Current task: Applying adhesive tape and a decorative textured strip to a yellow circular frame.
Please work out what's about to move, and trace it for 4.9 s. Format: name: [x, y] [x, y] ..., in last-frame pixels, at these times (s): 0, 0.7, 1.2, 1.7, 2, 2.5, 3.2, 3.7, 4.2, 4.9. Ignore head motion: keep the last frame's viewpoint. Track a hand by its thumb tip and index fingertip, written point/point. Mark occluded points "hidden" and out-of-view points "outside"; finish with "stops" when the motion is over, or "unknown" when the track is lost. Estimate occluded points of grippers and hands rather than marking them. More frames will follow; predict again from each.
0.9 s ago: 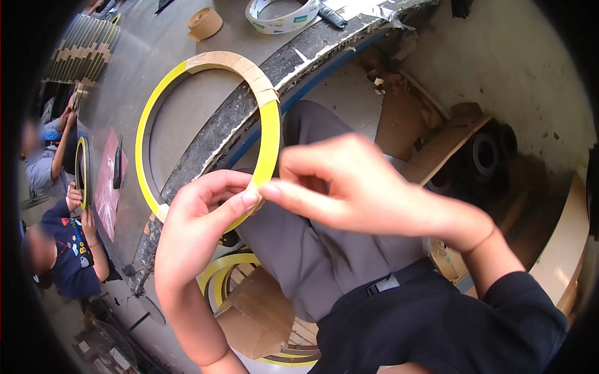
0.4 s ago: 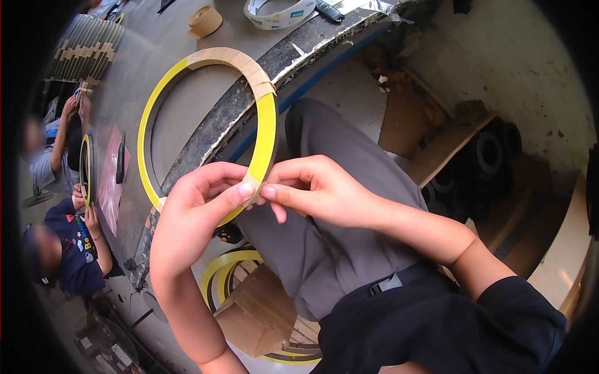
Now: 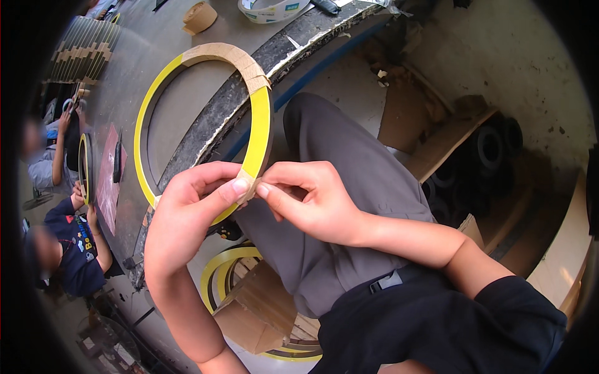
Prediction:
left hand: [247, 183]/[253, 177] [245, 182]/[250, 176] [249, 182]/[256, 177] [246, 181]/[251, 180] [269, 184]/[275, 178] [268, 172]/[272, 173] [270, 168]/[270, 166] [271, 175]/[275, 175] [249, 160]/[258, 162] [246, 163]/[252, 158]
right hand: [263, 192]/[265, 202] [252, 231]/[256, 231] [250, 211]/[251, 223] [253, 202]/[249, 217] [281, 195]/[280, 212] [273, 196]/[272, 202] [274, 189]/[277, 199] [277, 191]/[275, 202] [266, 179]/[262, 200] [264, 193]/[268, 200]

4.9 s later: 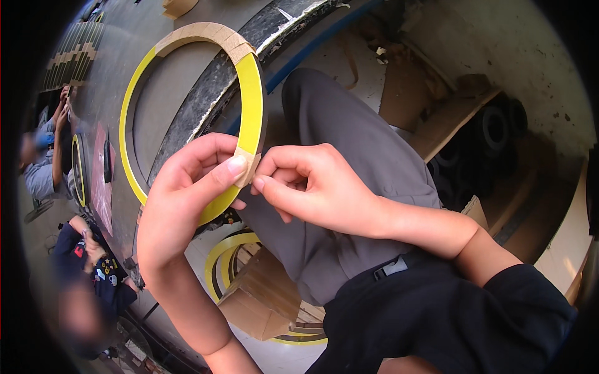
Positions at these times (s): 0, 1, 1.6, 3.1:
clear tape roll with white printed core: outside outside outside [291, 221]
left hand: [242, 158]/[249, 150] [246, 159]/[247, 149] [248, 217]/[233, 218] [227, 190]/[252, 175]
right hand: [265, 188]/[269, 194] [244, 173]/[257, 163] [248, 166]/[267, 176] [376, 235]/[369, 227]

